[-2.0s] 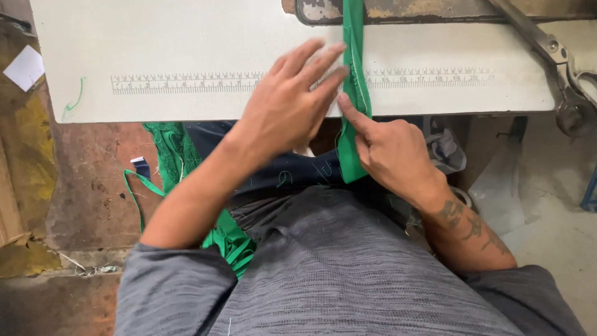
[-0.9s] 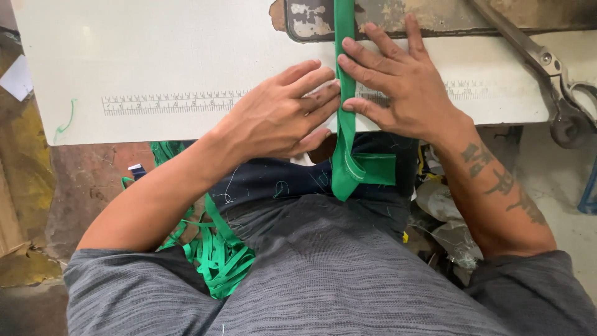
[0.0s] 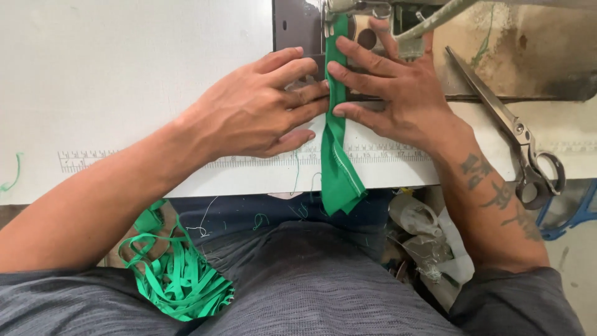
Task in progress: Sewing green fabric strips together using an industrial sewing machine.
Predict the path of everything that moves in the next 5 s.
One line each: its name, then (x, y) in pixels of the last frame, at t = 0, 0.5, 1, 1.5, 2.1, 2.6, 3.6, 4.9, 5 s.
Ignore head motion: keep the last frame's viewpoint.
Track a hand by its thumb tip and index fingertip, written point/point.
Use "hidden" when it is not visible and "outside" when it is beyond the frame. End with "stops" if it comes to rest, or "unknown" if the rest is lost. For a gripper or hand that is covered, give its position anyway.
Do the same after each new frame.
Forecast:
long green fabric strip: (336, 119) (337, 149) (343, 171) (336, 164) (334, 166) (339, 163) (341, 115) (335, 154) (334, 156)
left hand: (315, 135)/(331, 100) (308, 252)/(307, 202) (329, 208)/(324, 194) (323, 214)/(326, 203) (328, 182)/(332, 154) (326, 189)/(329, 154) (322, 145)/(330, 114) (330, 216)/(330, 203) (330, 217)/(329, 207)
right hand: (339, 109)/(329, 69) (332, 179)/(361, 172) (348, 210)/(377, 172) (340, 208)/(322, 179) (326, 247)/(333, 203) (335, 136)/(324, 94) (346, 112)/(330, 86) (346, 190)/(330, 169) (347, 191)/(324, 168)

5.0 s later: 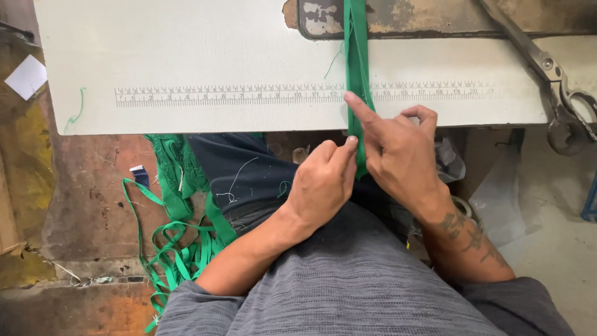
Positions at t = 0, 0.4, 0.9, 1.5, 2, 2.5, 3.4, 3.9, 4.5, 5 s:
long green fabric strip: (357, 84) (356, 81) (358, 91) (359, 90) (360, 107) (358, 97) (355, 55) (367, 77) (360, 88) (358, 85)
left hand: (354, 150)/(353, 141) (348, 153)/(346, 156) (340, 48)/(336, 51) (350, 95)/(352, 64) (357, 112)/(357, 84) (351, 116)/(352, 87) (339, 66)/(349, 41) (337, 89)/(330, 82) (350, 142)/(348, 131) (343, 111)/(343, 96)
right hand: (370, 125)/(347, 94) (362, 131)/(346, 100) (367, 130)/(344, 100) (366, 131)/(346, 102) (358, 130)/(374, 115) (356, 86)/(348, 32) (356, 57)/(349, 5) (371, 105)/(392, 74) (362, 120)/(373, 89) (360, 131)/(347, 102)

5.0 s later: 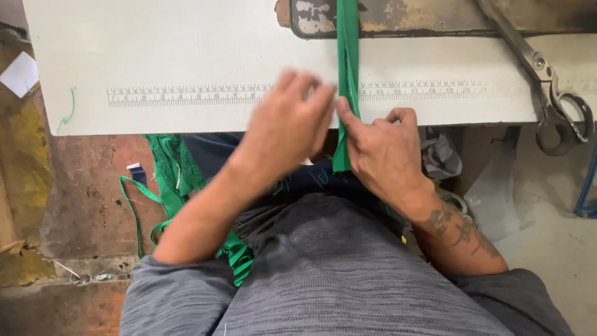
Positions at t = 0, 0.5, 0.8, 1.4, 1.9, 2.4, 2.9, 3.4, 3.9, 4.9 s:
long green fabric strip: (349, 84) (348, 78) (349, 78) (349, 68) (347, 36) (348, 53) (347, 65) (348, 66) (348, 65) (350, 57)
left hand: (334, 111)/(334, 95) (340, 104)/(346, 70) (342, 107)/(345, 68) (341, 121)/(342, 89) (334, 69)/(336, 51) (327, 47)/(329, 24) (337, 99)/(333, 97) (337, 116)/(341, 107) (336, 134)/(342, 106) (306, 42)/(322, 33)
right hand: (351, 130)/(338, 100) (374, 35)/outside (348, 56)/(338, 8) (348, 101)/(341, 48) (350, 59)/(339, 11) (345, 78)/(360, 66) (349, 83)/(370, 85) (354, 89)/(363, 86) (353, 103)/(353, 102) (344, 121)/(342, 111)

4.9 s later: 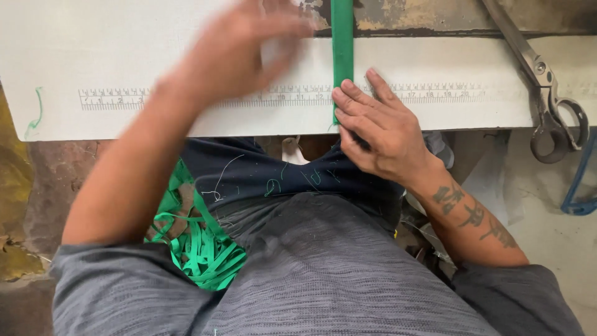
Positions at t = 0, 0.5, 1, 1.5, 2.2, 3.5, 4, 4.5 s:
long green fabric strip: (342, 58) outside outside (330, 3) outside outside outside outside
large metal tailor's scissors: (541, 73) (541, 73) (541, 73) (541, 73) (541, 73) (541, 73) (524, 61) (531, 46)
right hand: (336, 126)/(334, 116) (330, 100)/(331, 83) (333, 71)/(327, 65) (343, 58)/(342, 51) (332, 90)/(330, 63) (337, 4)/outside (486, 42)/outside outside

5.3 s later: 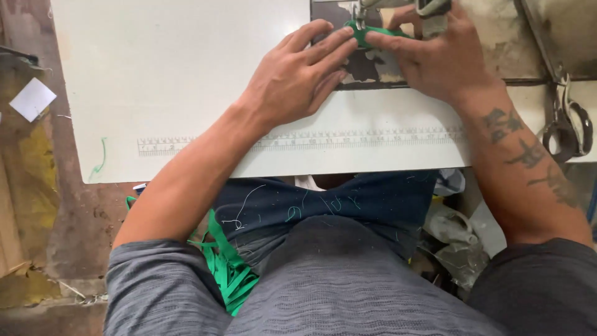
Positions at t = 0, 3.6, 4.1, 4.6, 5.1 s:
long green fabric strip: (371, 35) (403, 122) (372, 211) (357, 193) (332, 148)
left hand: (345, 72)/(354, 44) (387, 114)/(399, 97) unknown

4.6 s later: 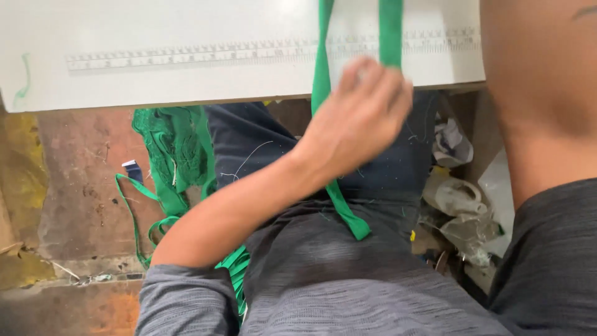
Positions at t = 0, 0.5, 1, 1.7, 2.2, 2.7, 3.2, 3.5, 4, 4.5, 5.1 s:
long green fabric strip: (324, 98) (312, 79) (323, 78) (319, 77) (338, 61) (337, 48) (339, 65) (347, 61) (348, 72) (346, 53) (351, 47)
left hand: (387, 98)/(397, 83) (320, 142)/(339, 130) (375, 119)/(382, 105) outside outside outside outside outside (330, 3)/outside (330, 55)/(348, 17) (334, 56)/(352, 16)

